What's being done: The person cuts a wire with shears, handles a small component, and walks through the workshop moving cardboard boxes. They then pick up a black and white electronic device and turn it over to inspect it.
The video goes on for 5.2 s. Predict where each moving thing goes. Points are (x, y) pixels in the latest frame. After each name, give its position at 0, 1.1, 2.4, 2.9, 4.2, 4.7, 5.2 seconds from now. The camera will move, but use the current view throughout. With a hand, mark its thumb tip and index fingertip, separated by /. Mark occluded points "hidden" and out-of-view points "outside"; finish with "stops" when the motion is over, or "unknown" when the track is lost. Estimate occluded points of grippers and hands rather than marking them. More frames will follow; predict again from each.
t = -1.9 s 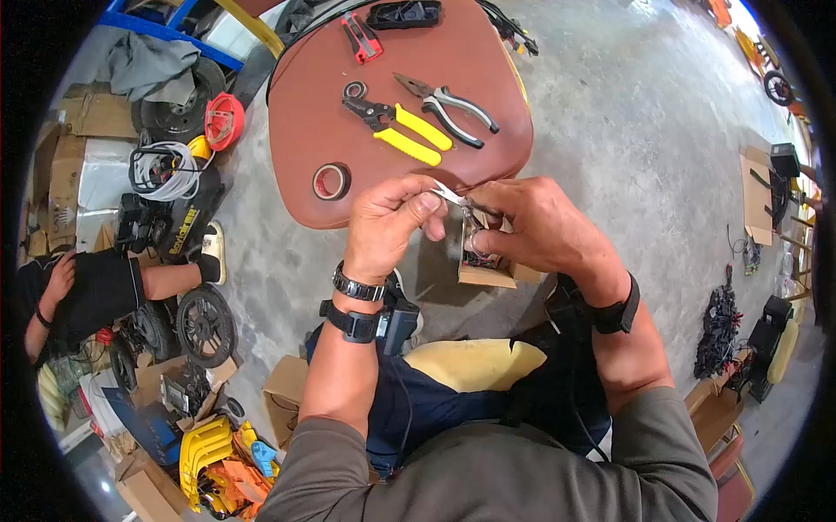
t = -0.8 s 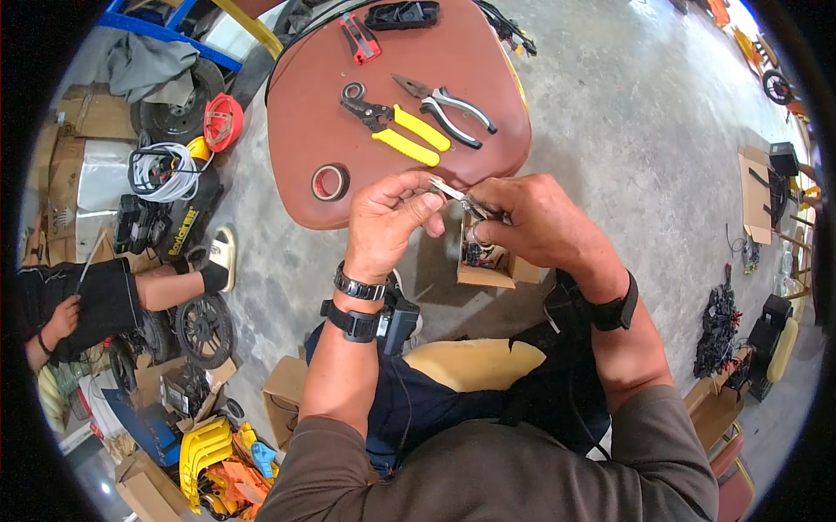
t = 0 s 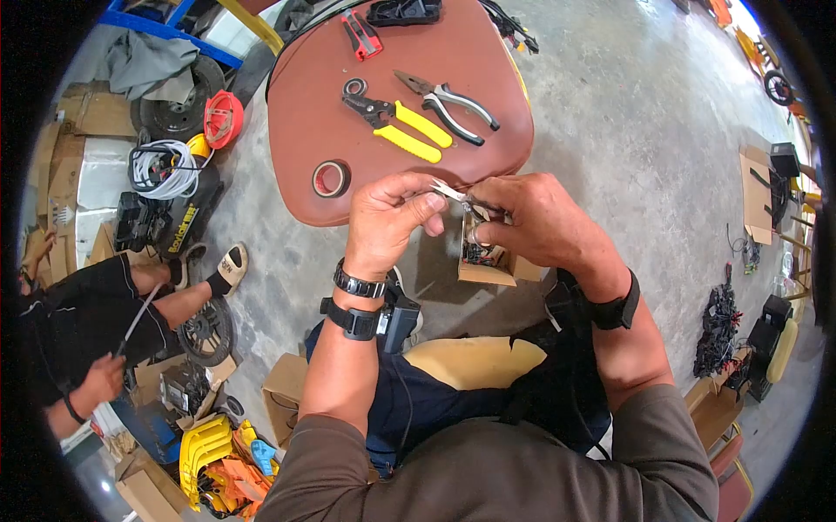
small metal shears: (469, 204) (501, 154) (488, 170) (489, 170) (476, 185) stops
small wired component: (435, 191) (410, 173) (470, 199) (467, 202) (466, 201) (453, 198) (453, 199)
left hand: (437, 199)/(441, 188) (410, 180)/(412, 173) (477, 241)/(477, 230) (471, 240)/(471, 229) (464, 216)/(461, 208) (446, 204)/(446, 197) (446, 208)/(445, 198)
right hand: (487, 232)/(489, 209) (498, 186)/(500, 158) (483, 194)/(474, 165) (482, 195)/(475, 166) (479, 207)/(467, 175) (478, 204)/(479, 177) (485, 207)/(476, 176)

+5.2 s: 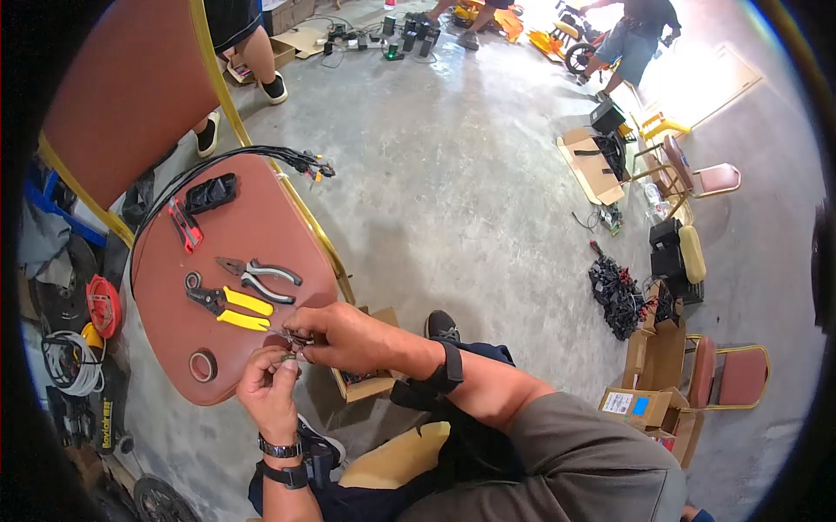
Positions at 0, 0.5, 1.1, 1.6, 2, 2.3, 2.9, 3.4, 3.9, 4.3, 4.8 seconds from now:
small metal shears: (295, 342) (284, 317) hidden hidden hidden hidden hidden hidden hidden hidden (808, 219)
left hand: (288, 365)/(284, 358) (289, 348)/(283, 341) unknown
right hand: (309, 356)/(294, 337) (297, 333)/(271, 308) unknown

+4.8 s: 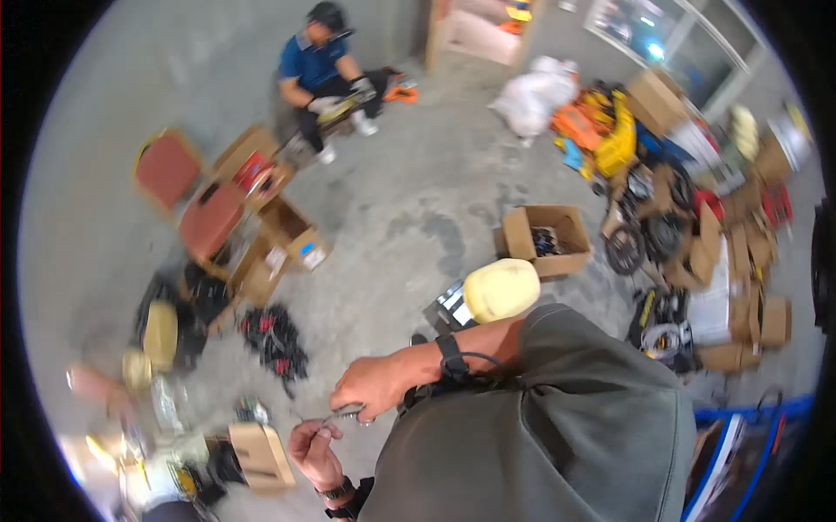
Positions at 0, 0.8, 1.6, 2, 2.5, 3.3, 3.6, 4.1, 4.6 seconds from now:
small metal shears: (344, 414) (428, 283) (391, 350) (462, 393) (477, 405) (361, 226) (374, 186) (427, 156) (447, 143)
left hand: (322, 432)/(321, 427) (407, 284)/(413, 280) (389, 332)/(395, 332) (453, 346)/(460, 343) (463, 410)/(467, 406) (353, 243)/(355, 236) (366, 200)/(366, 194) (420, 163)/(416, 161) (437, 145)/(431, 146)
right hand: (368, 421)/(348, 407) (426, 305)/(434, 285) (378, 374)/(386, 360) (452, 410)/(459, 391) (470, 424)/(480, 400) (359, 242)/(368, 223) (375, 199)/(377, 180) (430, 163)/(428, 145) (447, 150)/(448, 133)

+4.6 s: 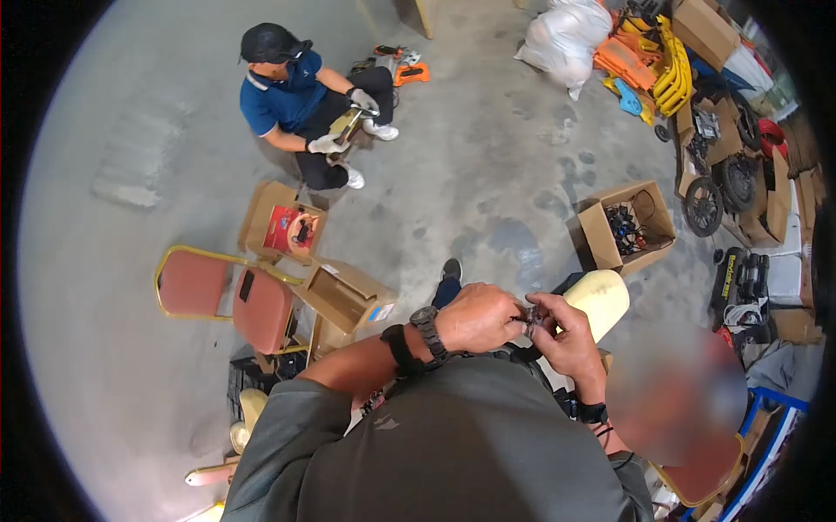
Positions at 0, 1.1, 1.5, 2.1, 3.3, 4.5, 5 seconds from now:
small metal shears: (533, 317) (559, 86) (611, 63) (636, 30) (722, 73) hidden hidden
small wired component: hidden hidden hidden hidden hidden (775, 124) (796, 152)
left hand: (520, 328)/(510, 322) (529, 80)/(530, 79) (588, 47)/(591, 46) (626, 17)/(628, 15) (718, 56)/(718, 56) (778, 123)/(777, 125) (797, 170)/(799, 172)
right hand: (536, 329)/(532, 297) (558, 96)/(556, 83) (613, 72)/(610, 65) (633, 31)/(637, 32) (719, 71)/(721, 72) unknown

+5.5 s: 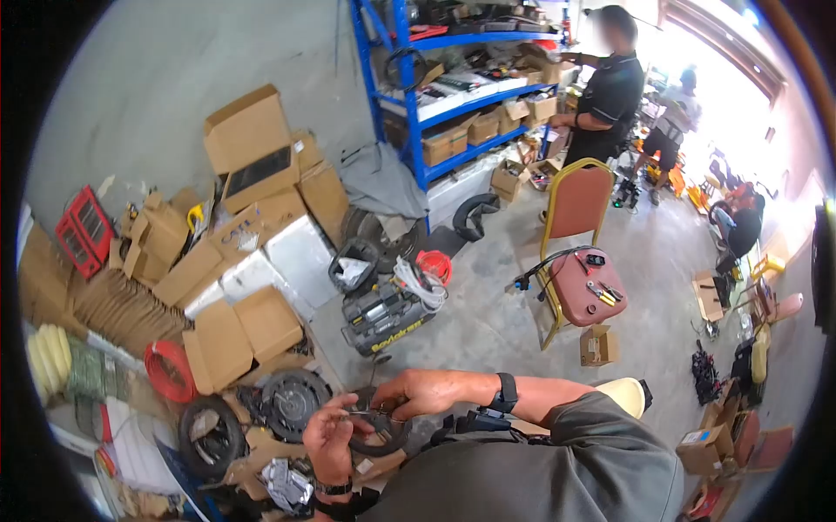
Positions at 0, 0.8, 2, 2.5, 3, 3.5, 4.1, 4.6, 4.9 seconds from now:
small metal shears: (376, 414) (295, 472) (287, 400) (310, 443) (343, 481) (298, 435) (286, 400) (258, 376) (256, 378)
small wired component: (342, 414) (268, 471) hidden hidden hidden hidden hidden hidden hidden
shallow cardboard box with open lid: (242, 338) (242, 338) (245, 345) (293, 440) (318, 476) (259, 407) (226, 349) (241, 343) (241, 343)
left hand: (347, 421)/(344, 413) (278, 485)/(281, 482) (274, 404)/(285, 411) (303, 455)/(303, 455) (339, 500)/(333, 495) (288, 447)/(294, 448) (274, 406)/(279, 412) (252, 383)/(255, 382) (253, 383)/(254, 385)
right hand: (400, 422)/(376, 408) (299, 465)/(287, 461) (282, 333)/(284, 336) (312, 387)/(319, 390) (323, 407)/(329, 410) (293, 355)/(297, 362) (257, 330)/(263, 339) (322, 325)/(328, 326) (310, 313)/(313, 314)

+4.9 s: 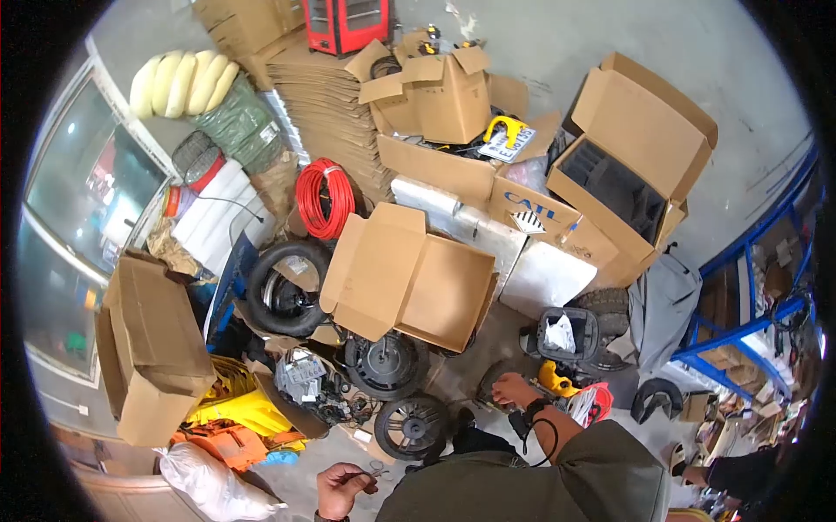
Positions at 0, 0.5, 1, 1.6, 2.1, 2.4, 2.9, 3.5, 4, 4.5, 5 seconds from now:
small metal shears: (374, 474) (359, 488) (343, 512) outside outside outside outside outside stops
left hand: (365, 476)/(364, 475) (348, 491)/(351, 491) (325, 510)/(328, 512) outside outside outside outside outside stops
right hand: (493, 385)/(494, 389) (482, 393)/(483, 397) (495, 444)/(496, 445) (519, 513)/(518, 510) outside outside outside outside stops

